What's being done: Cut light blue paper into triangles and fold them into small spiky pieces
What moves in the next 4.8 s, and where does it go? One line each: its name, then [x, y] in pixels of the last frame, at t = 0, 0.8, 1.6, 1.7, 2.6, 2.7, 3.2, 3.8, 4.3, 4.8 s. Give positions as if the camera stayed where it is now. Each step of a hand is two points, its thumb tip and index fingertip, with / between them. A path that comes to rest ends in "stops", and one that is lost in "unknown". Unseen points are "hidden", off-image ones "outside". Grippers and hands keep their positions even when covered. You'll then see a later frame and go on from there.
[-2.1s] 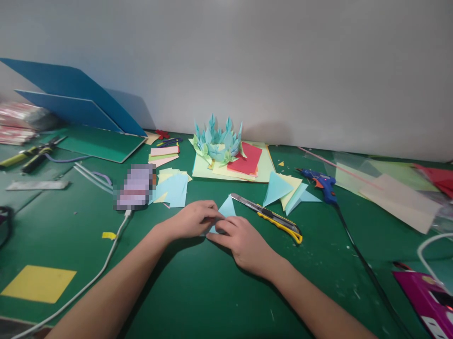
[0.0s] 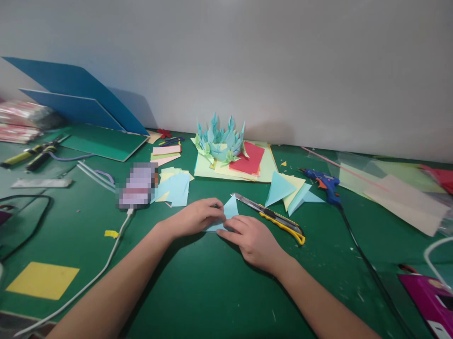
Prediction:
yellow utility knife: [274, 218] [274, 218] [274, 218] [274, 218] [264, 206] [260, 207] [264, 222] [261, 223] [258, 224] [253, 227]
left hand: [221, 218]/[225, 224] [216, 215]/[223, 224] [214, 218]/[223, 224] [215, 218]/[224, 224] [217, 229]/[227, 220] [217, 228]/[227, 220] [222, 223]/[225, 224] [221, 220]/[227, 220] [219, 215]/[229, 222] [220, 216]/[228, 223]
right hand: [232, 235]/[217, 233] [220, 241]/[202, 234] [222, 238]/[205, 233] [229, 232]/[216, 233] [261, 207]/[255, 200] [259, 209]/[252, 202] [256, 221]/[238, 220] [259, 226]/[241, 225] [255, 227]/[238, 227] [251, 230]/[233, 228]

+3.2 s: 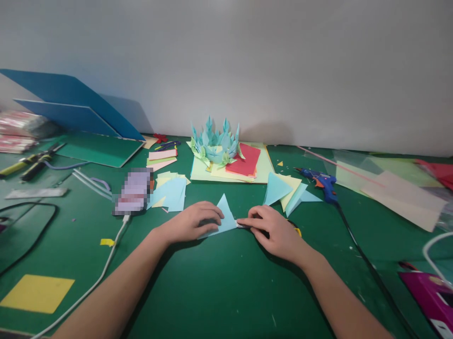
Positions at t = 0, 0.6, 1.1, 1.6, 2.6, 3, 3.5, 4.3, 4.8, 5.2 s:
light blue folded paper: [224, 218] [222, 219] [222, 219] [221, 219] [221, 221] [220, 218] [230, 214] [231, 217] [216, 194] [215, 195]
yellow utility knife: [260, 225] [257, 226] [254, 228] [249, 231] [231, 247] [263, 220] [277, 234] [277, 234] [286, 240] [310, 218]
left hand: [219, 227]/[222, 228] [218, 224]/[225, 224] [216, 219]/[226, 225] [217, 220]/[226, 227] [217, 220]/[226, 226] [217, 237]/[225, 215] [221, 219]/[227, 211] [216, 214]/[215, 190] [211, 205]/[209, 213] [212, 205]/[212, 213]
right hand: [253, 224]/[236, 223] [256, 229]/[238, 228] [252, 230]/[235, 231] [248, 233]/[230, 232] [237, 244]/[219, 246] [262, 216]/[251, 205] [256, 217]/[249, 204] [241, 220]/[248, 233] [280, 226]/[285, 224] [305, 219]/[312, 216]

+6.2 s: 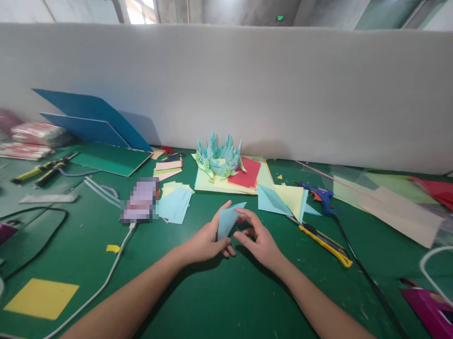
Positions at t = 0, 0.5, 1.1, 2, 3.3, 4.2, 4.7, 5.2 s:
light blue folded paper: [227, 219] [234, 219] [235, 226] [236, 232] [239, 229] [245, 230] [244, 236] [243, 234]
left hand: [235, 241]/[228, 202] [237, 239]/[237, 210] [231, 226]/[224, 208] [234, 223]/[228, 199] [237, 231]/[235, 222] [242, 227]/[239, 231] [241, 229]/[232, 235] [241, 226]/[230, 234]
right hand: [236, 232]/[234, 210] [238, 231]/[238, 210] [249, 217]/[255, 225] [247, 227]/[243, 219] [243, 233]/[249, 244] [243, 234]/[242, 235] [242, 236]/[243, 236] [244, 234]/[246, 238]

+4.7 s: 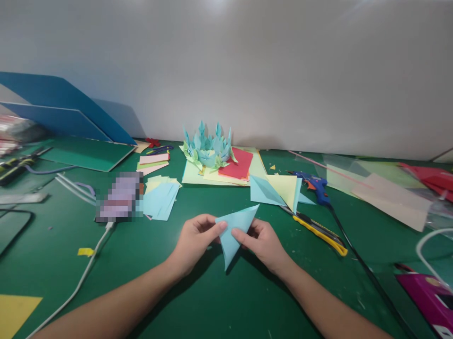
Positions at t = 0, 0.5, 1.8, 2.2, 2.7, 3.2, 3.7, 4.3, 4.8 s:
light blue folded paper: [233, 231] [232, 228] [216, 223] [212, 218] [226, 241] [221, 246] [226, 244] [226, 251] [224, 259]
left hand: [229, 223]/[220, 230] [228, 219]/[217, 230] [223, 217]/[218, 220] [216, 210]/[210, 214] [235, 236]/[229, 233] [227, 224]/[218, 230] [209, 202]/[204, 205] [222, 218]/[225, 219] [227, 221]/[222, 229]
right hand: [230, 231]/[232, 231] [233, 228]/[235, 234] [235, 229]/[242, 242] [251, 221]/[259, 236] [228, 236]/[248, 250] [225, 241]/[249, 253] [230, 240]/[249, 252] [229, 245]/[240, 258] [226, 248]/[243, 258]

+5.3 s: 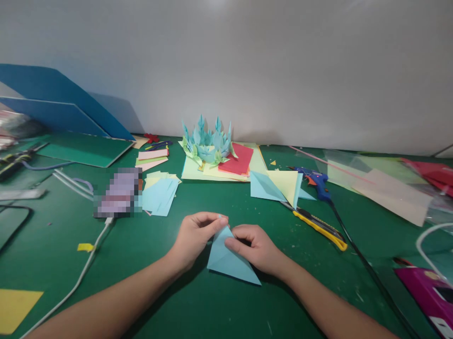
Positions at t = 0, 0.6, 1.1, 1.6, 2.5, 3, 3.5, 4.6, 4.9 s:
light blue folded paper: [227, 256] [230, 258] [223, 246] [227, 235] [232, 216] [235, 226] [228, 223] [227, 219] [225, 219]
left hand: [232, 220]/[226, 223] [217, 206]/[211, 216] [229, 221]/[217, 226] unknown
right hand: [224, 240]/[245, 250] [224, 239]/[248, 250] [225, 236]/[244, 253] [241, 218]/[241, 235] [240, 223]/[232, 203] [244, 220]/[229, 204] [241, 228]/[228, 211] [253, 226]/[233, 217] [253, 227]/[235, 219]

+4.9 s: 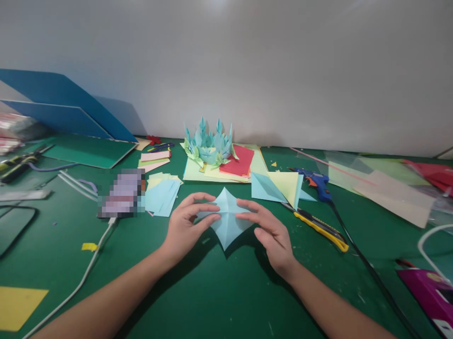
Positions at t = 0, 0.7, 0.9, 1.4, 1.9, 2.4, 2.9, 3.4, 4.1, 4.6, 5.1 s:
light blue folded paper: [225, 218] [227, 226] [226, 233] [224, 233] [226, 237] [230, 245] [231, 245] [227, 243] stops
left hand: [219, 215]/[221, 212] [223, 222]/[228, 221] [223, 222]/[225, 224] [224, 223]/[228, 227] [225, 228]/[228, 234] [227, 230]/[227, 234] [228, 228]/[225, 230] [232, 229]/[225, 222] [232, 233]/[225, 230] [229, 231]/[225, 226] [233, 241]/[227, 237]
right hand: [252, 226]/[235, 218] [238, 222]/[236, 224] [235, 224]/[231, 224] [235, 224]/[232, 228] [234, 229]/[232, 234] [236, 230]/[235, 234] [232, 227]/[233, 228] [228, 231]/[234, 235] [225, 236]/[233, 236] [226, 235]/[230, 231] [225, 237]/[231, 232]

